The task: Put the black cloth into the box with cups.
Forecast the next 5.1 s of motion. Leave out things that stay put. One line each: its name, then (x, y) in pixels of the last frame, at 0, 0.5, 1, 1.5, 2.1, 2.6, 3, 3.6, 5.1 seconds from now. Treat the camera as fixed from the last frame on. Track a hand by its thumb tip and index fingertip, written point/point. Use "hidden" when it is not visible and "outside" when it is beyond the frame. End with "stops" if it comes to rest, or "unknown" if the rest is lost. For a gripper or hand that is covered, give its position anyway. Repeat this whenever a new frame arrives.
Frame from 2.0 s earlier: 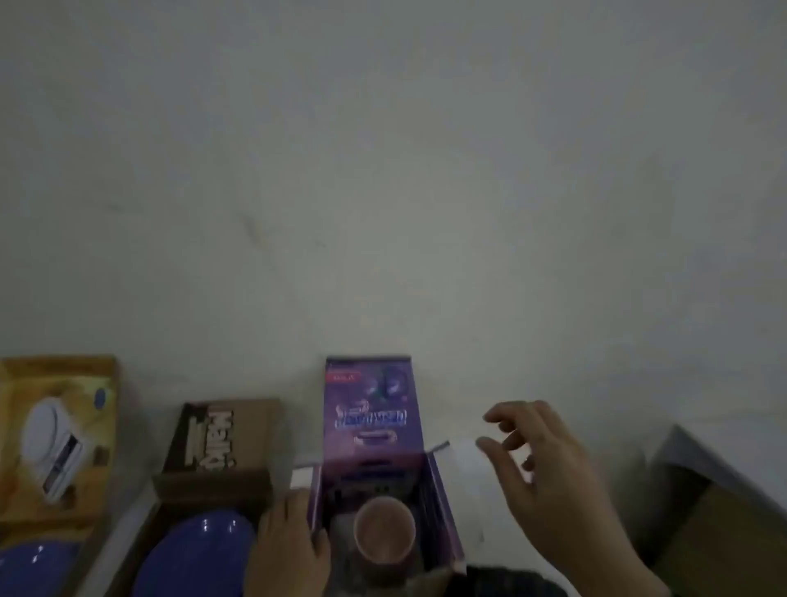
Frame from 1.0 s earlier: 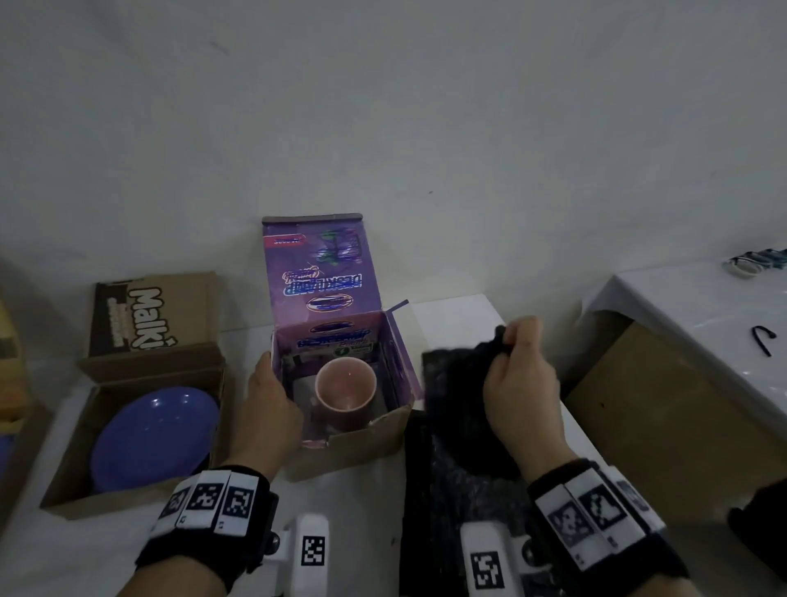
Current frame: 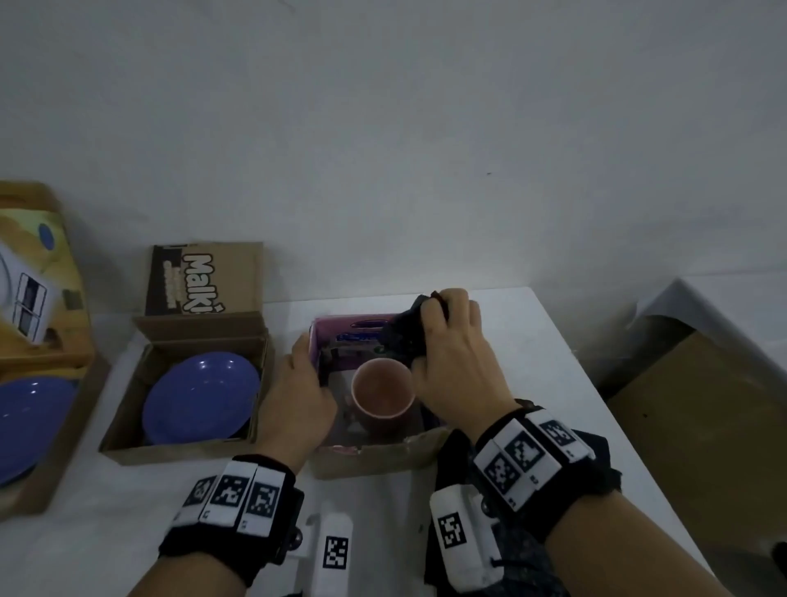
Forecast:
black cloth sheet: (412, 327) (385, 432) (369, 434) (412, 423) stops
black cloth sheet: (523, 529) (523, 529) (523, 529) (523, 529) (503, 463) (532, 387) (412, 292) (405, 355) (416, 375)
black cloth sheet: hidden hidden hidden hidden hidden (517, 538) (517, 538) (517, 538) (533, 431)
left hand: (324, 382)/(315, 331) (361, 376)/(365, 363) (358, 379)/(364, 368) (350, 383)/(350, 356) (354, 377)/(355, 363) (360, 382)/(358, 366) (356, 380)/(357, 356) (355, 378)/(355, 367) (341, 376)/(323, 322)
right hand: (419, 355)/(420, 320) (407, 424)/(411, 417) (383, 438)/(391, 422) (439, 374)/(438, 351) (492, 475)/(498, 429) (574, 344)/(566, 331) (453, 320)/(440, 285) (404, 337)/(397, 333) (572, 384)/(552, 373)

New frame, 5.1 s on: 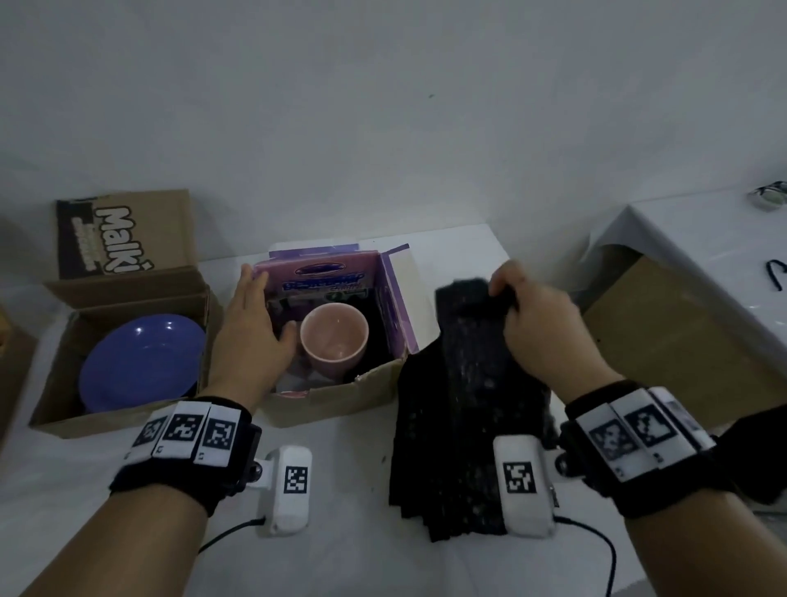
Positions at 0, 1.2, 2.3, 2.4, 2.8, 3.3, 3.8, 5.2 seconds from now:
black cloth sheet: (477, 351) (336, 294) (283, 370) (280, 365) (286, 374) (280, 363) (297, 375) (297, 375)
black cloth sheet: (449, 462) (449, 462) (449, 462) (449, 462) (449, 462) (449, 462) (449, 462) (455, 289)
left hand: (290, 323)/(264, 269) (254, 292)/(254, 262) (247, 297)/(252, 265) (246, 296)/(251, 265) (244, 296)/(250, 264) (246, 298)/(250, 267) (259, 307)/(258, 261) (263, 314)/(270, 266)
right hand: (518, 304)/(498, 296) (332, 261)/(346, 267) (285, 375)/(284, 386) (295, 345)/(293, 360) (303, 357)/(276, 361) (291, 387)/(302, 397) (390, 319)/(383, 297) (480, 278)/(471, 268)

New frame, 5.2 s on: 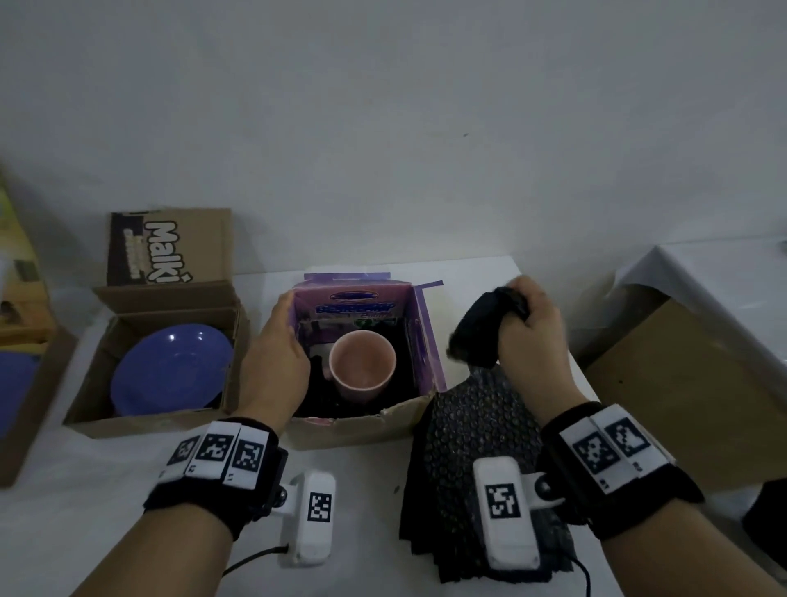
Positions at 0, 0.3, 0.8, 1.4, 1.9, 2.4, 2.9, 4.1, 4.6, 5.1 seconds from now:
purple cardboard box: (360, 361) (357, 358) (356, 355) (354, 359) (356, 362) (358, 361) (353, 355) (354, 346) stops
black cloth sheet: (483, 326) (359, 385) (350, 402) (361, 405) (361, 405) (361, 405) (361, 405) hidden hidden hidden
black cloth sheet: (473, 437) (473, 437) (473, 437) (467, 430) (482, 410) (446, 322) (425, 287) (309, 308) (309, 314) (310, 351)
left hand: (290, 334)/(300, 288) (289, 329)/(297, 286) (289, 328)/(290, 285) (287, 330)/(292, 285) (291, 330)/(297, 288) (290, 332)/(304, 287) (287, 327)/(296, 285) (282, 319)/(288, 288) stops
right hand: (505, 314)/(497, 305) (373, 376)/(365, 366) (355, 412)/(356, 403) (439, 448)/(457, 388) (486, 382)/(490, 381) (439, 259)/(454, 280) (464, 244)/(450, 212) (313, 347)/(326, 359) (315, 343)/(319, 346) (307, 340)/(307, 350)

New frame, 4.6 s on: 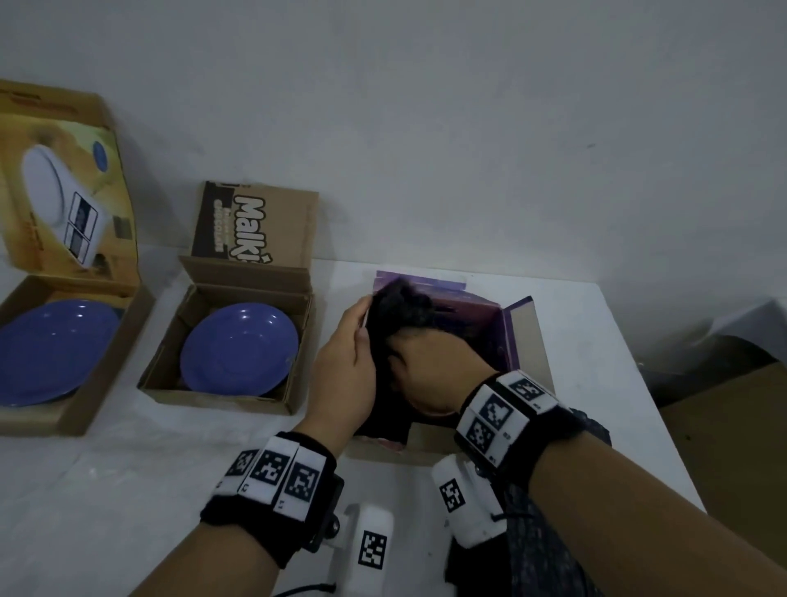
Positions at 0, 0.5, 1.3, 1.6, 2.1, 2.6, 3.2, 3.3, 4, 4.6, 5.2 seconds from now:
black cloth sheet: (393, 326) (385, 365) (388, 341) (388, 341) (388, 341) (389, 346) (384, 343) (384, 343) (384, 343) (384, 343) hidden
black cloth sheet: (541, 542) (541, 542) (541, 542) (541, 542) (541, 542) (541, 542) (541, 542) (541, 542) (578, 511) (726, 446) (468, 318)
left hand: (363, 325)/(373, 292) (361, 326)/(373, 293) (360, 328)/(373, 293) (358, 338)/(369, 301) (358, 341)/(372, 305) (361, 332)/(379, 298) (353, 333)/(368, 298) (353, 334)/(366, 297) (385, 353)/(374, 304) (378, 355)/(379, 304) (376, 343)/(377, 298)
right hand: (389, 356)/(390, 357) (381, 350)/(376, 358) (422, 356)/(435, 327) (432, 424)/(453, 454) (440, 485)/(433, 455) (400, 369)/(385, 329) (456, 318)/(448, 301) (489, 332)/(489, 312) (504, 485)/(533, 472) (656, 374)/(665, 338) (451, 346)/(440, 324)

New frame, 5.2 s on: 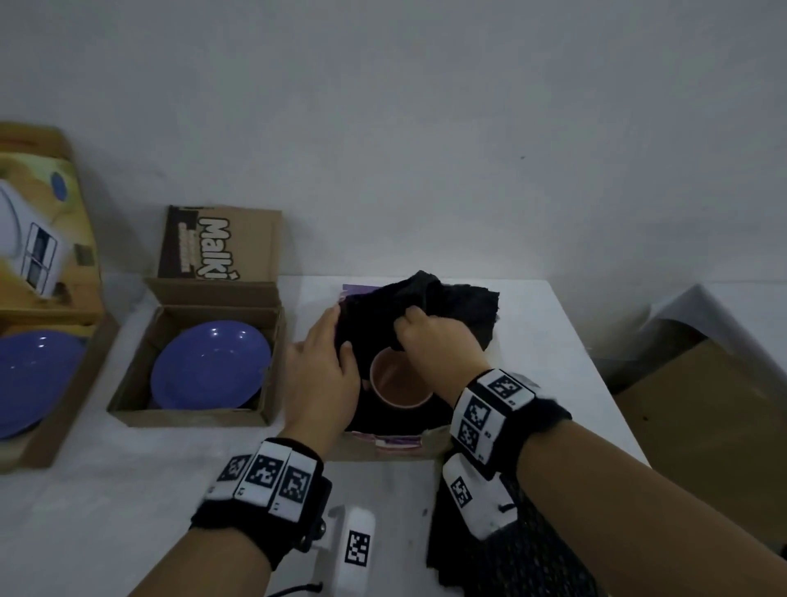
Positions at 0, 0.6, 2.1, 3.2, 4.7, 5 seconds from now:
black cloth sheet: (418, 305) (386, 319) (390, 324) (415, 328) (419, 337) hidden
black cloth sheet: (523, 548) (523, 548) (523, 548) (523, 548) (515, 270) (412, 351)
left hand: (343, 343)/(342, 302) (341, 343)/(339, 303) (339, 343)/(336, 300) (344, 350)/(340, 303) (332, 328)/(345, 304) (317, 316)/(339, 305)
right hand: (413, 340)/(403, 322) (405, 318)/(410, 320) (382, 329)/(399, 322) (424, 351)/(435, 316) (501, 308)/(497, 255) (380, 403)/(354, 376)

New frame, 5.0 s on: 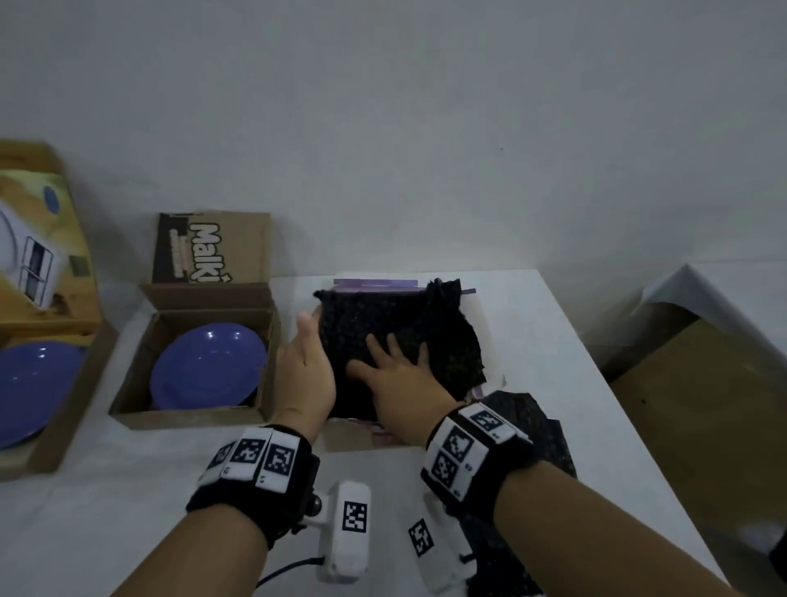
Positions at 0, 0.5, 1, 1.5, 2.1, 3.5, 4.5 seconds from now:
purple cardboard box: (391, 369) (390, 365) (385, 364) stops
black cloth sheet: (400, 338) (378, 347) (369, 351) (388, 343) (391, 347) stops
left hand: (306, 310)/(328, 300) (332, 356)/(333, 293) (326, 367)/(324, 298) (434, 374)/(398, 322) (438, 347)/(420, 335) (440, 337)/(388, 313) (399, 409)/(383, 318)
right hand: (373, 392)/(347, 368) (366, 383)/(384, 309) (365, 375)/(378, 315) (450, 330)/(462, 341) (451, 332)/(454, 341) (451, 332)/(451, 343) (486, 354)/(488, 381)

